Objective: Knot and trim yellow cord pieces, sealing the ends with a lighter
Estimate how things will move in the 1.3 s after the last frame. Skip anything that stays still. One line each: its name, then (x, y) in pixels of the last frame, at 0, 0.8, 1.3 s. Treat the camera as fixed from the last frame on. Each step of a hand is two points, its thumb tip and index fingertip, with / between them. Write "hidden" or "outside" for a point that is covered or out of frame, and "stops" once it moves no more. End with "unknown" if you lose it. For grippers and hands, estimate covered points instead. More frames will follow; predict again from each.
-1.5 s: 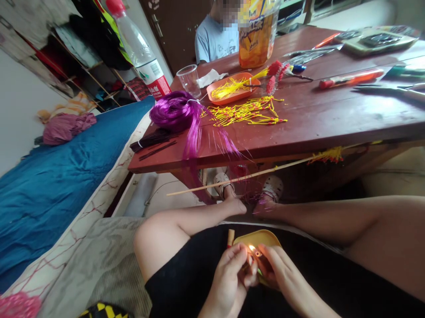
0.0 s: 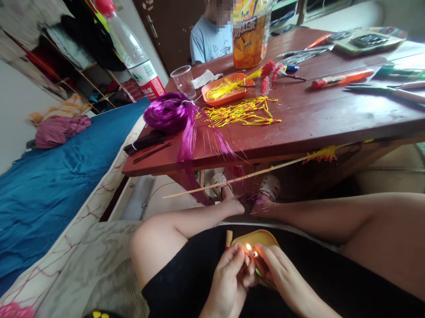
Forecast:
short yellow cord piece: (248, 252) (243, 258) (246, 239)
left hand: (245, 248)/(247, 260) (237, 249)/(244, 264) (234, 247)/(239, 260)

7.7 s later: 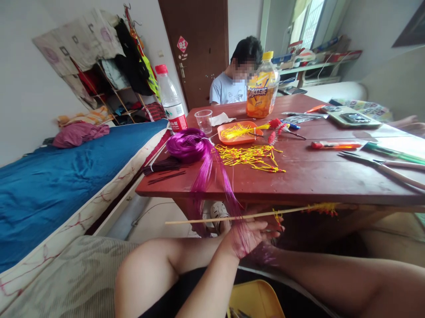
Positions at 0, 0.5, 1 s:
left hand: (270, 226)/(273, 211) (283, 236)/(287, 225) (280, 228)/(285, 227)

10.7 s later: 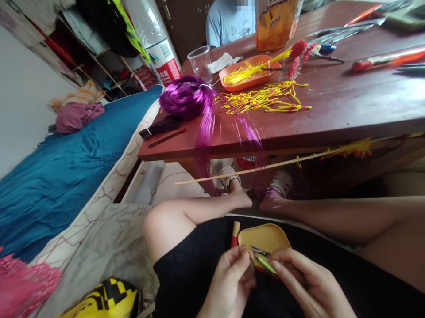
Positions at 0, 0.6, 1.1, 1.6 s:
right hand: (271, 266)/(268, 272) (264, 272)/(263, 280) stops

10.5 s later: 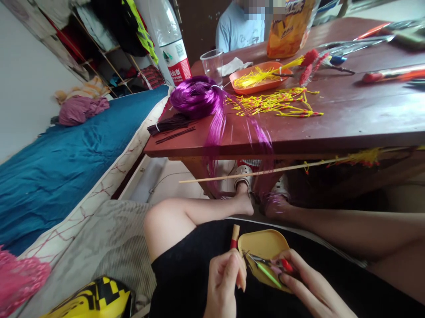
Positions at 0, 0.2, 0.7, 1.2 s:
red lighter: (287, 266) (273, 264) (268, 266) (268, 266)
short yellow cord piece: (243, 256) (247, 256) (252, 258) (252, 257)
left hand: (232, 255)/(238, 293) (241, 259)/(245, 301) (248, 262)/(250, 307) (247, 260)/(251, 305)
right hand: (283, 271)/(277, 268) (272, 249)/(274, 282) (269, 251)/(261, 268) (268, 253)/(264, 274)

